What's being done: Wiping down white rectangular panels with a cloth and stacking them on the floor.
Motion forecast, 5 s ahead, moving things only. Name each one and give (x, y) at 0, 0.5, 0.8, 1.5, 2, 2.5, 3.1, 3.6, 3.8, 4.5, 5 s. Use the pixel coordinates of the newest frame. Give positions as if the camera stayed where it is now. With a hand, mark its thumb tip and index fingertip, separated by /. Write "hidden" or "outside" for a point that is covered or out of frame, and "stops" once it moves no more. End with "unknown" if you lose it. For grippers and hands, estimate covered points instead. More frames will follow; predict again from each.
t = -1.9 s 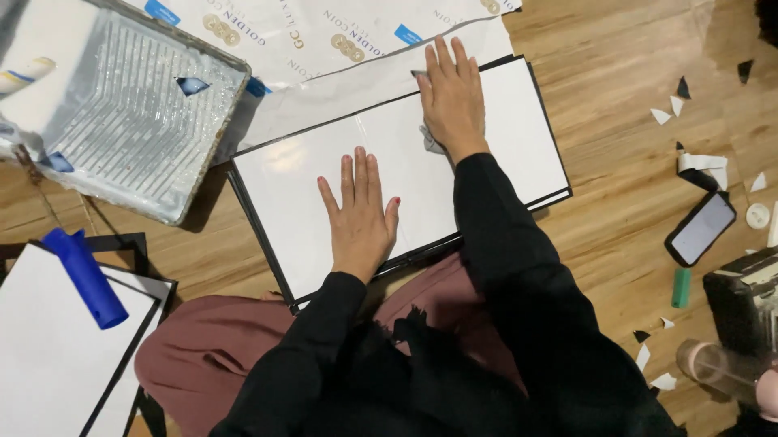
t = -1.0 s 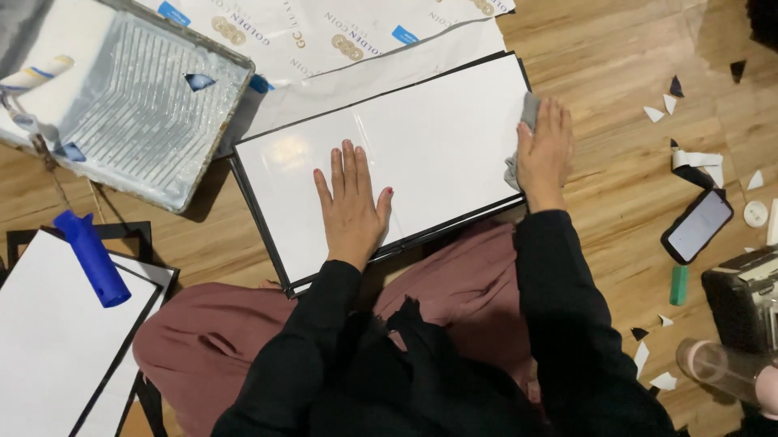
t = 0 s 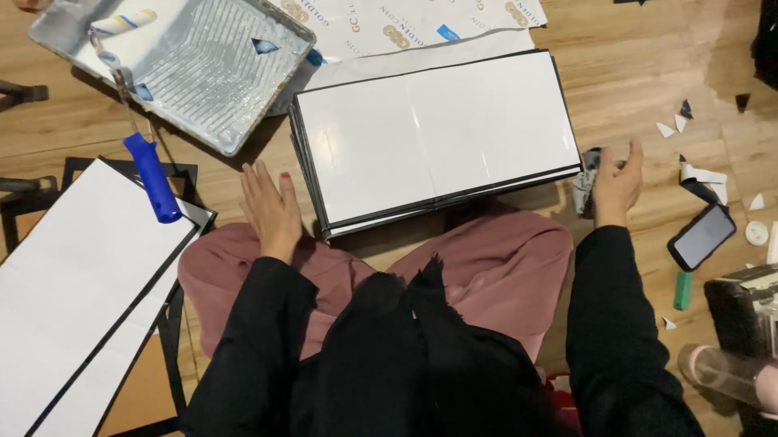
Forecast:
grey cloth: (588, 182) (546, 181) (544, 172) (564, 182) (443, 139) (407, 88) (409, 100) (434, 176) (425, 81) (444, 84) (495, 140)
left hand: (288, 176)/(261, 161) (327, 121)/(287, 102) (332, 97)/(298, 71) (317, 133)/(288, 103) (398, 142)/(381, 106) (397, 155)/(378, 111) (397, 150)/(380, 113) stops
right hand: (607, 150)/(631, 140) (551, 147)/(569, 152) (550, 144)/(586, 136) (569, 140)/(581, 144) (441, 144)/(445, 118) (411, 88)/(406, 73) (412, 100)/(408, 91) (436, 174)/(436, 167) (437, 85)/(434, 72) (449, 83)/(451, 75) (493, 137)/(499, 131)

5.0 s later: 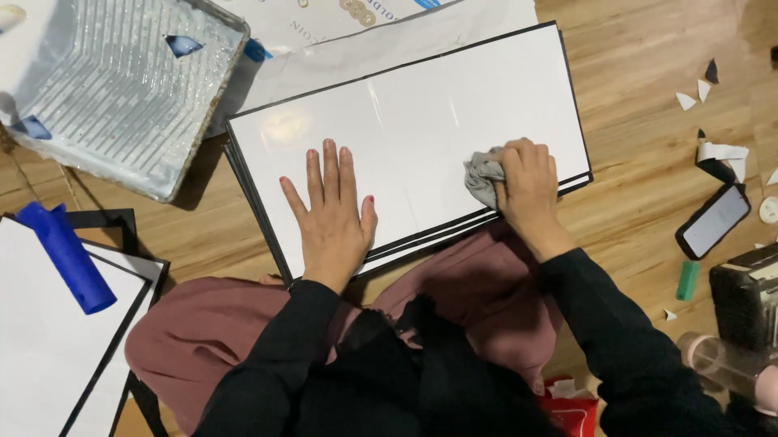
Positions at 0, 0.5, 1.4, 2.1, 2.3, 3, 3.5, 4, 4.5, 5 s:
grey cloth: (489, 177) (458, 55) (596, 178) (595, 238) stops
stack of white black-edged panels: (408, 148) (408, 148) (408, 148) (406, 141) (414, 136) (419, 139) (425, 140) (459, 117) (465, 123) (416, 206)
left hand: (372, 196)/(346, 148) (370, 198)/(340, 147) (312, 228)/(258, 197) (383, 88)/(370, 68) (393, 87)/(378, 66) (427, 247)/(441, 199) (423, 232)/(440, 196) (442, 187)/(456, 153) (448, 194)/(470, 162) (309, 278)/(246, 237)
right hand: (486, 166)/(493, 160) (472, 58)/(486, 17) (617, 169)/(650, 145) (503, 268)/(483, 238) (499, 249)/(476, 225) (491, 237)/(477, 225) (504, 237)/(482, 221) (500, 259)/(497, 236) (589, 236)/(542, 214) (637, 252)/(624, 232)

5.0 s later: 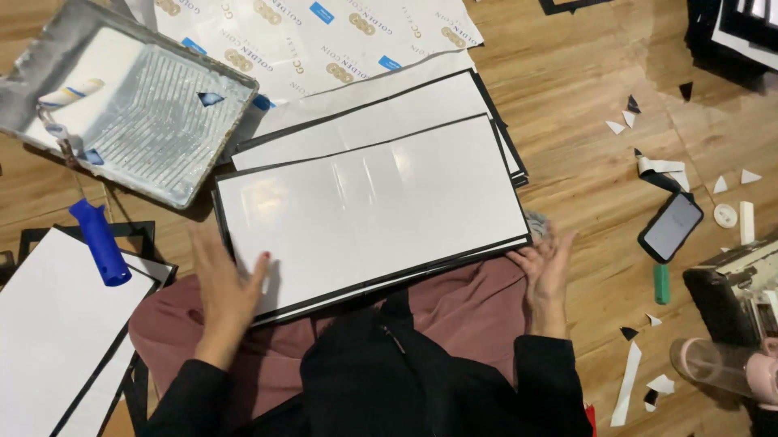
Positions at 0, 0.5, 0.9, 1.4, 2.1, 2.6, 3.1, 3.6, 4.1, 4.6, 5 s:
stack of white black-edged panels: (374, 218) (366, 209) (387, 148) (359, 132) (357, 168) (368, 253) (372, 140) (388, 146) (392, 148) (380, 178) (372, 187)
left hand: (271, 258)/(220, 222) (229, 231)/(221, 227) (231, 238)/(203, 223) (225, 186)/(205, 165) (245, 198)/(221, 205) (232, 284)/(240, 278) (170, 245)/(135, 225) (267, 251)/(245, 228) (275, 231)/(259, 229) (259, 207)/(244, 208) (253, 190)/(247, 202)
right hand: (564, 232)/(553, 221) (501, 193)/(518, 182) (524, 166)/(555, 137) (516, 123)/(538, 65) (484, 154)/(503, 154) (507, 231)/(509, 224) (575, 138)/(589, 118) (515, 163)/(544, 134) (493, 164)/(513, 153) (499, 130)/(522, 121) (492, 119)/(498, 131)

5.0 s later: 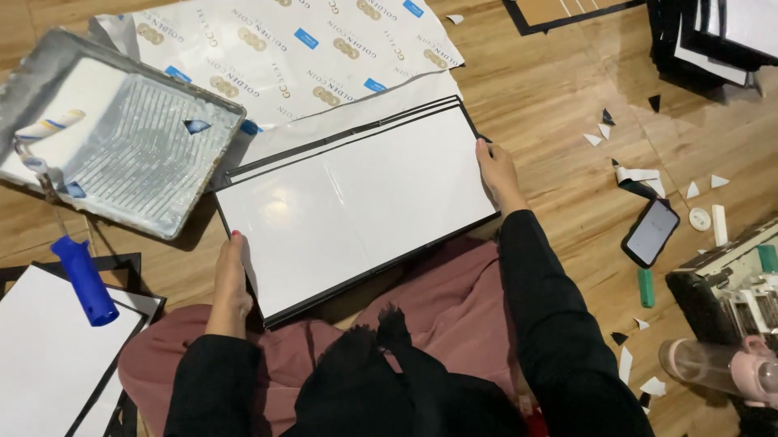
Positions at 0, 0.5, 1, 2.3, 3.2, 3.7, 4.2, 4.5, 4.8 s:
stack of white black-edged panels: (360, 211) (363, 226) (366, 231) (399, 207) (390, 177) (338, 115) (351, 183) (347, 188) (354, 194)
left hand: (234, 226)/(229, 235) (248, 234)/(228, 243) (256, 233)/(240, 244) (283, 307)/(229, 258) (271, 259)/(225, 250) (147, 193)/(108, 176) (249, 208)/(240, 232) (253, 205)/(228, 236) (244, 207)/(220, 231)
right hand: (480, 137)/(486, 147) (490, 172)/(501, 187) (502, 177)/(508, 191) (597, 161)/(583, 149) (582, 125)/(567, 115) (580, 65)/(575, 40) (482, 102)/(482, 128) (478, 112)/(480, 135) (483, 119)/(483, 139)

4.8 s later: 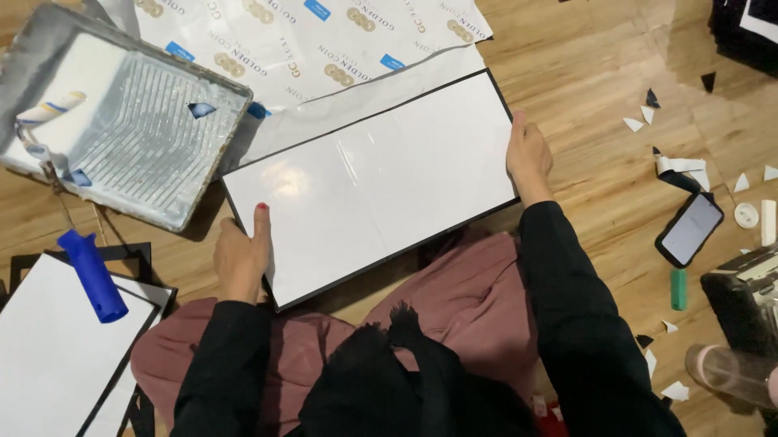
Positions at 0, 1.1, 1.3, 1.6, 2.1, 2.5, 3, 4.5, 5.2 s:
grey cloth: hidden (558, 213) (391, 229) (355, 162) (378, 257) (393, 173) (414, 130) (359, 186) (370, 245)
left hand: (258, 201)/(233, 222) (337, 210)/(299, 176) (339, 199)/(310, 167) (331, 200)/(311, 166) (329, 201)/(307, 167) (332, 200)/(309, 166) (335, 208)/(305, 172) (331, 200)/(310, 166) (340, 207)/(308, 172)
right hand: (522, 112)/(518, 132) (569, 191)/(576, 187) (395, 229)/(396, 192) (328, 156)/(331, 120) (382, 250)/(363, 226) (358, 151)/(364, 115) (416, 83)/(417, 85) (331, 156)/(331, 125) (359, 226)/(362, 189)

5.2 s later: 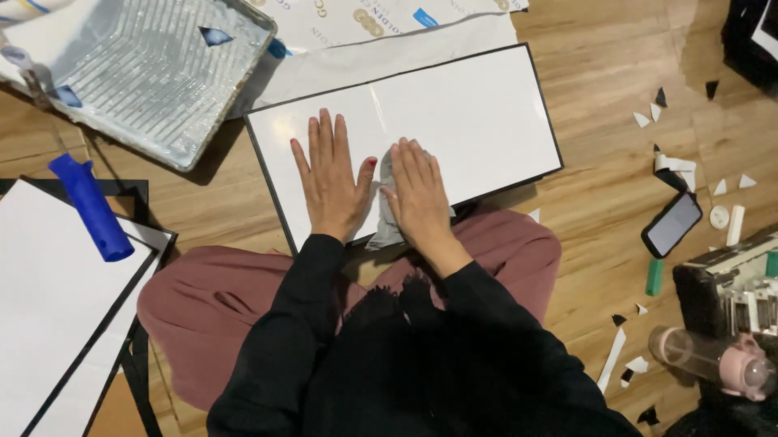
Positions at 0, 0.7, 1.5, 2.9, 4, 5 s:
grey cloth: (396, 204) (531, 158) (443, 188) (382, 109) (377, 157) (416, 268)
left hand: (379, 159)/(340, 117) (369, 160)/(346, 112) (335, 178)/(319, 136) (307, 183)/(254, 140) (306, 181)/(251, 140) (293, 187)/(262, 154)
right hand: (386, 183)/(395, 144) (543, 130)/(568, 112) (436, 177)/(447, 140) (351, 93)/(366, 44) (343, 160)/(368, 101) (451, 234)/(439, 213)

